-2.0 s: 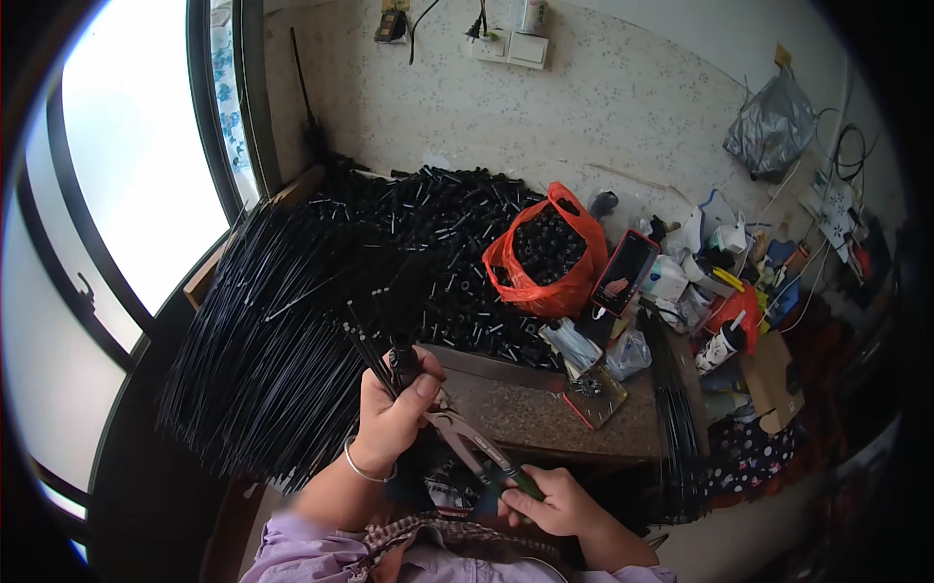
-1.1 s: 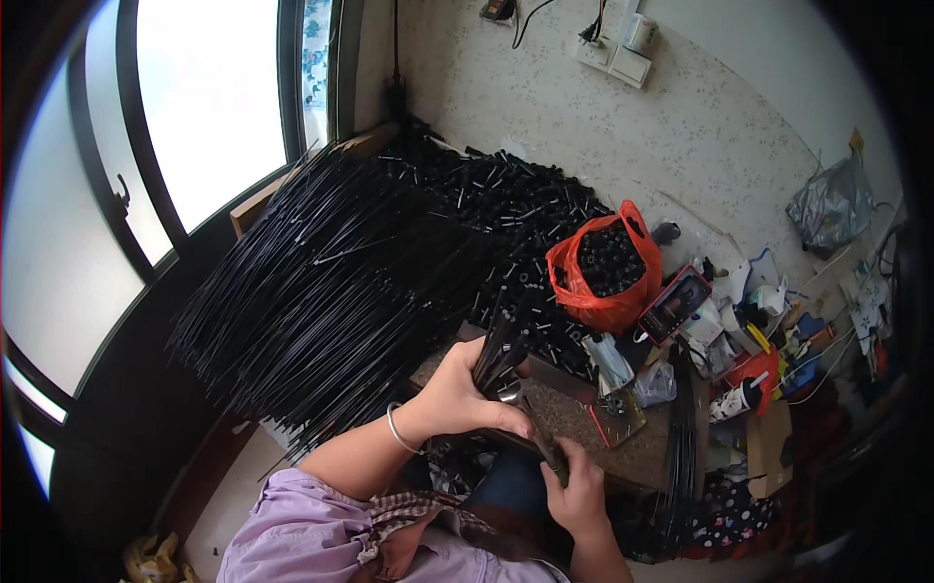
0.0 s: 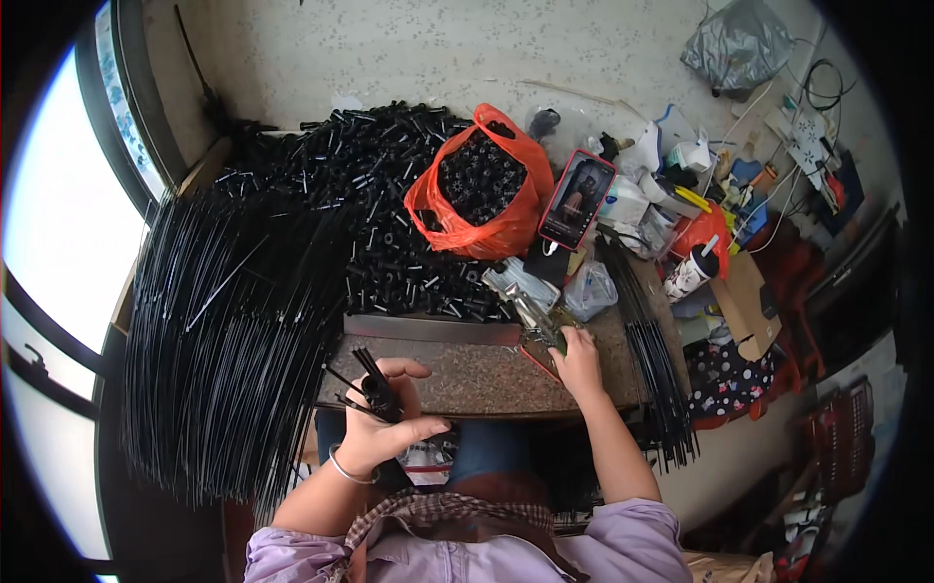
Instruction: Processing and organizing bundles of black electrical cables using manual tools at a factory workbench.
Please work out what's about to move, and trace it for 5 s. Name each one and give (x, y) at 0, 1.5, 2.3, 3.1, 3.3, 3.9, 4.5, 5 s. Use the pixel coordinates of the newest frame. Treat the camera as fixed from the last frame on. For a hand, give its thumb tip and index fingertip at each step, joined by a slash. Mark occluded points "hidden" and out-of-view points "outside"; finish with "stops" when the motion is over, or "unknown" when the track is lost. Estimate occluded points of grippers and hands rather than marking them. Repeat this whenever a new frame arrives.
green-handled metal pincers: (534, 316) (576, 427) (459, 475) (465, 444) (483, 386) (513, 373) stops
bundle of black umbrella ribs: (378, 394) (436, 425) (364, 405) (362, 399) (359, 393) (304, 428) (486, 449) (456, 427)
left hand: (446, 427)/(421, 374) (490, 462)/(455, 380) (424, 451)/(397, 423) (427, 442)/(398, 399) (416, 432)/(399, 388) (143, 369)/(177, 389) (442, 449)/(449, 473) (470, 438)/(451, 430)
right hand: (555, 349)/(563, 331) (447, 446)/(475, 429) (483, 512)/(447, 476) (472, 477)/(468, 459) (494, 432)/(496, 415) (519, 408)/(538, 369) (608, 427)/(584, 406) (484, 420)/(485, 412)

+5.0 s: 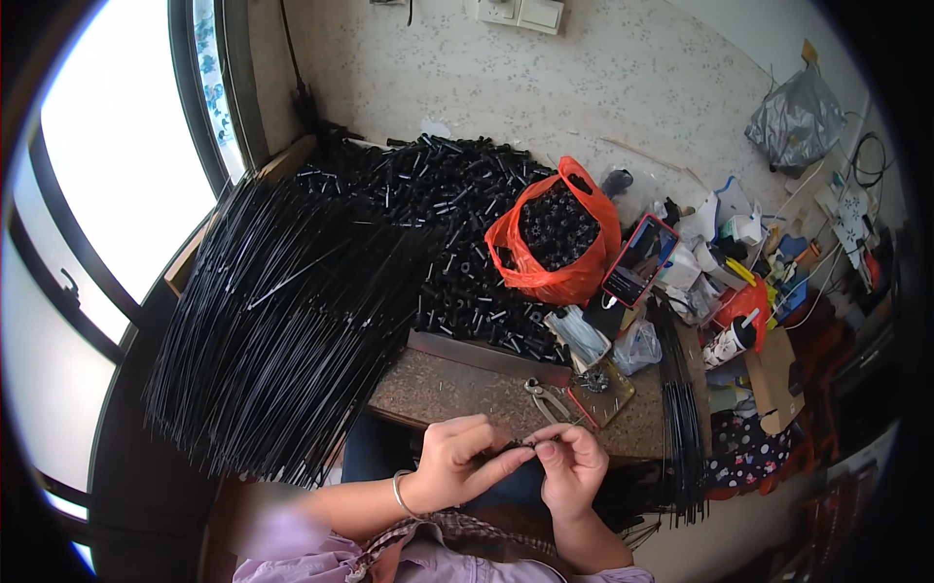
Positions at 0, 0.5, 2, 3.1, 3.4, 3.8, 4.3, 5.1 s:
green-handled metal pincers: (555, 405) (555, 405) (555, 405) (555, 405) (555, 405) (555, 405) (534, 423) (482, 485)
bundle of black umbrella ribs: (514, 447) (527, 434) (467, 475) (479, 496) (468, 478) (480, 481) (467, 459) (433, 430)
black plastic notched cap: hidden hidden (513, 428) (491, 476) (472, 459) (484, 467) (468, 445) (438, 427)
left hand: (524, 459)/(509, 449) (544, 254)/(547, 248) (474, 432)/(470, 419) (479, 490)/(508, 471) (462, 467)/(488, 457) (489, 477)/(489, 458) (478, 451)/(503, 444) (441, 405)/(477, 398)
right hand: (541, 445)/(541, 438) (591, 381)/(585, 371) (510, 445)/(501, 421) (483, 494)/(510, 406) (486, 477)/(522, 435) (512, 480)/(523, 477) (541, 466)/(544, 446) (523, 508)/(500, 531)

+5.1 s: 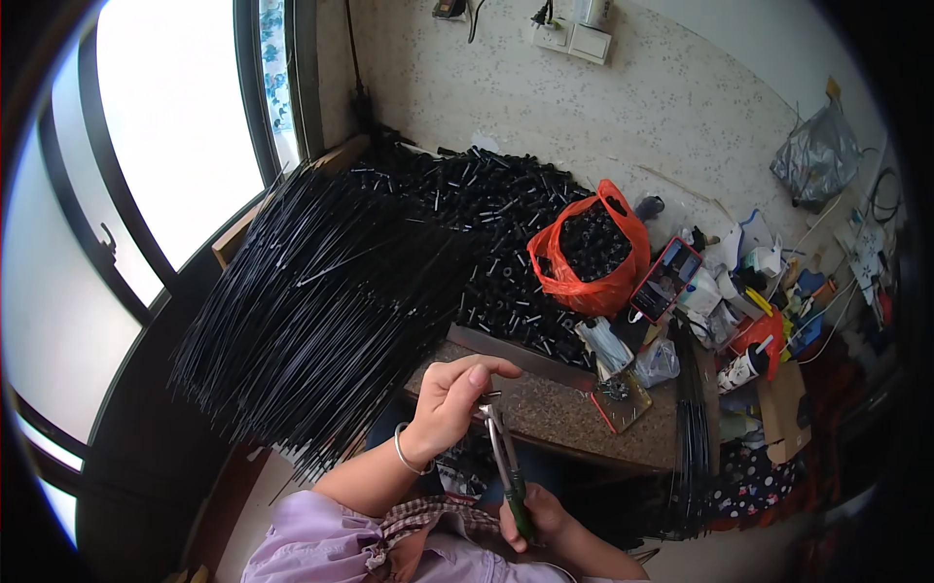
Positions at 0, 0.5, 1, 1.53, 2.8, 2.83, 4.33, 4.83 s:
green-handled metal pincers: (506, 463) (504, 462) (508, 468) (510, 456) (596, 359) (596, 358) (656, 379) (576, 414)
bundle of black umbrella ribs: (474, 396) (463, 393) (477, 402) (477, 402) (488, 401) (488, 403) (498, 414) (472, 385)
black plastic notched cap: (477, 397) (460, 383) (479, 393) (476, 391) (489, 396) (489, 398) (498, 406) (473, 375)
left hand: (486, 372)/(514, 372) (496, 390)/(502, 372) (521, 447)/(510, 379) (527, 428)/(514, 390) (532, 417)/(526, 385) (532, 417)/(526, 386) (544, 422)/(551, 380) (509, 436)/(516, 348)
right hand: (542, 489)/(518, 511) (518, 487)/(522, 465) (527, 511)/(499, 518) (522, 495)/(503, 467) (606, 397)/(616, 386) (606, 396)/(618, 385) (593, 398)/(611, 395) (573, 462)/(561, 463)

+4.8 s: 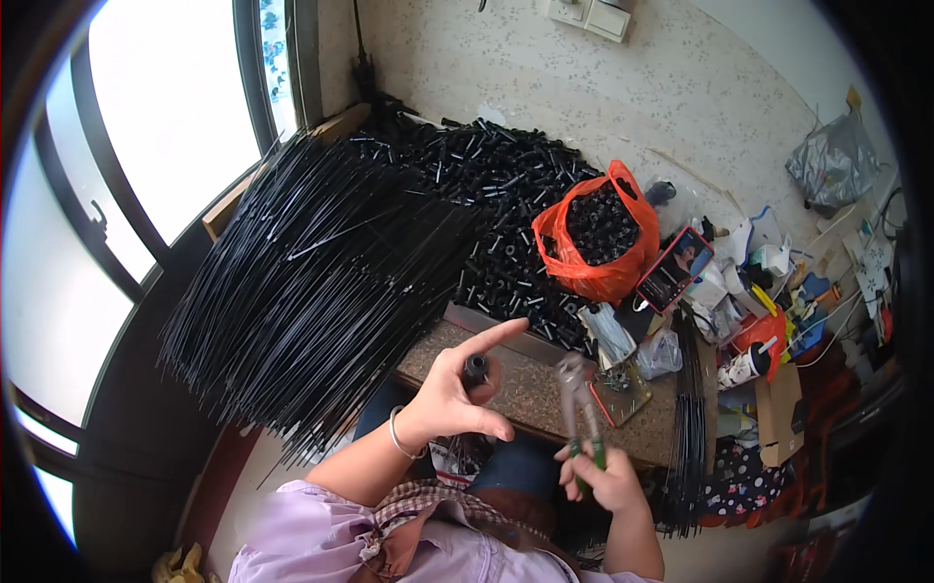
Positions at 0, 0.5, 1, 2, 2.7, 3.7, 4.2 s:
green-handled metal pincers: (581, 411) (532, 469) (537, 452) (546, 394) (571, 405) stops
bundle of black umbrella ribs: (474, 377) (480, 408) (485, 399) (438, 385) (713, 402) hidden hidden
black plastic notched cap: (476, 366) (479, 400) (484, 389) (437, 377) (718, 297) hidden hidden
left hand: (511, 438)/(524, 337) (530, 428)/(525, 396) (537, 414)/(524, 385) (473, 397)/(487, 360) (415, 325)/(447, 315) (375, 335)/(386, 332) (381, 345)/(388, 339)
right hand: (574, 459)/(560, 459) (542, 510)/(519, 474) (532, 491)/(536, 446) (548, 421)/(572, 403) (703, 434)/(721, 425) (629, 380)/(629, 378) (617, 389)/(612, 382)

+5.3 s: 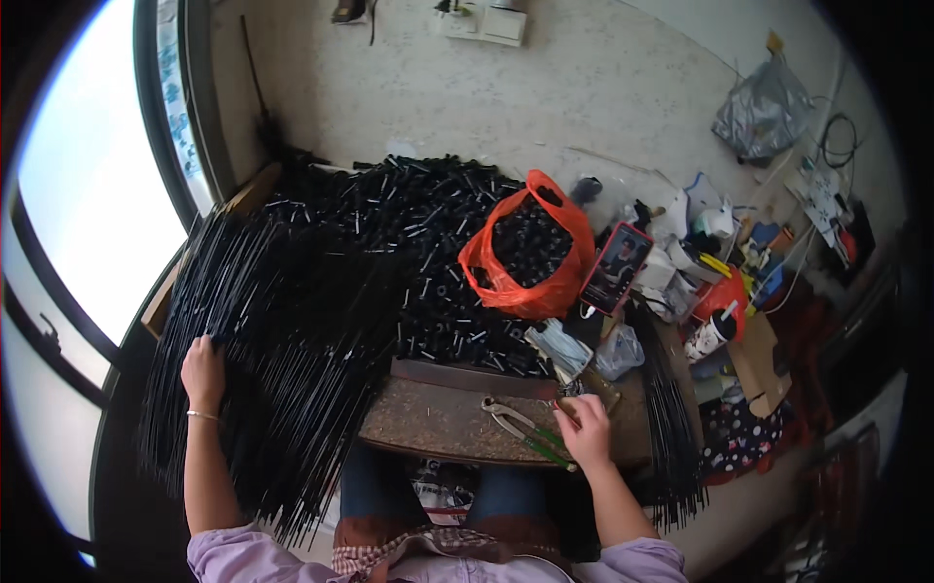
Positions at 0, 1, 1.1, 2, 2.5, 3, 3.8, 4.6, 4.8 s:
bundle of black umbrella ribs: (213, 329) (334, 130) (408, 135) (491, 317) (502, 456) (486, 440) (482, 433) (473, 443) (476, 432)
left hand: (219, 346)/(209, 348) (353, 161)/(324, 167) (421, 162)/(387, 168) (511, 347)/(520, 336) (501, 482)/(506, 473) (484, 463)/(481, 422) (475, 483)/(493, 469) (470, 485)/(482, 478) (475, 485)/(492, 475)
right hand: (559, 416)/(567, 401) (536, 440)/(535, 425) (541, 442)/(541, 425) (472, 447)/(491, 414) (524, 410)/(484, 424) (589, 369)/(502, 392) (517, 372)/(511, 367) (487, 368)/(480, 356) (515, 368)/(529, 349)

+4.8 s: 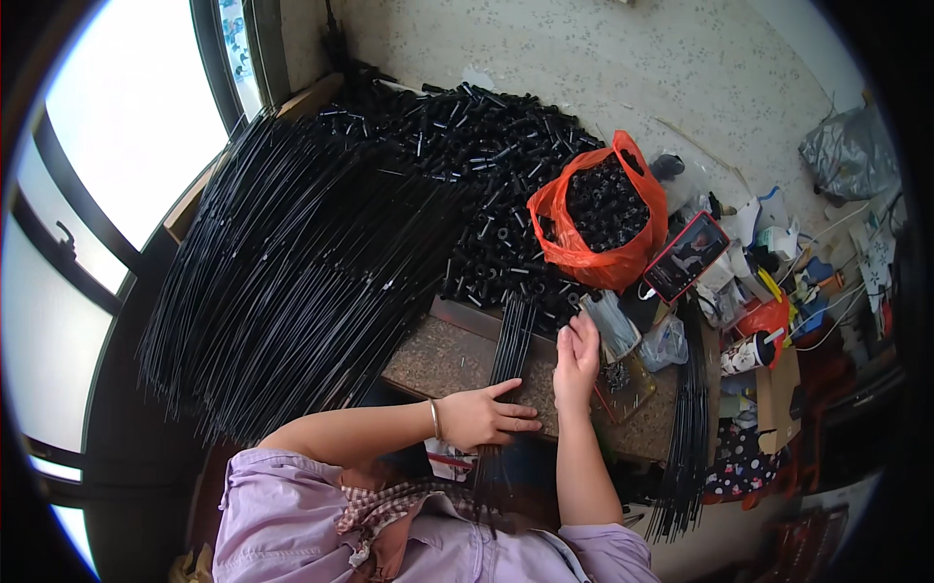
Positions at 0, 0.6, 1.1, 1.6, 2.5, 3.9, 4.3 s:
bundle of black umbrella ribs: (502, 391) (497, 377) (517, 375) (519, 360) (506, 391) (493, 378) (492, 379)
short thin metal wire: hidden hidden hidden (598, 320) (578, 408) hidden hidden
short thin metal wire: hidden hidden hidden hidden hidden (606, 319) (528, 331)
left hand: (489, 448)/(508, 440) (503, 431)/(511, 415) (527, 438)/(550, 416) (542, 423)/(559, 410) (560, 424)/(570, 404) (461, 446)/(499, 400) (463, 446)/(501, 400)
right hand: (558, 332)/(575, 315) (501, 427)/(492, 411) (530, 432)/(514, 395) (600, 324)/(604, 322) (592, 424)/(589, 410) (605, 326)/(607, 321) (542, 339)/(538, 333)

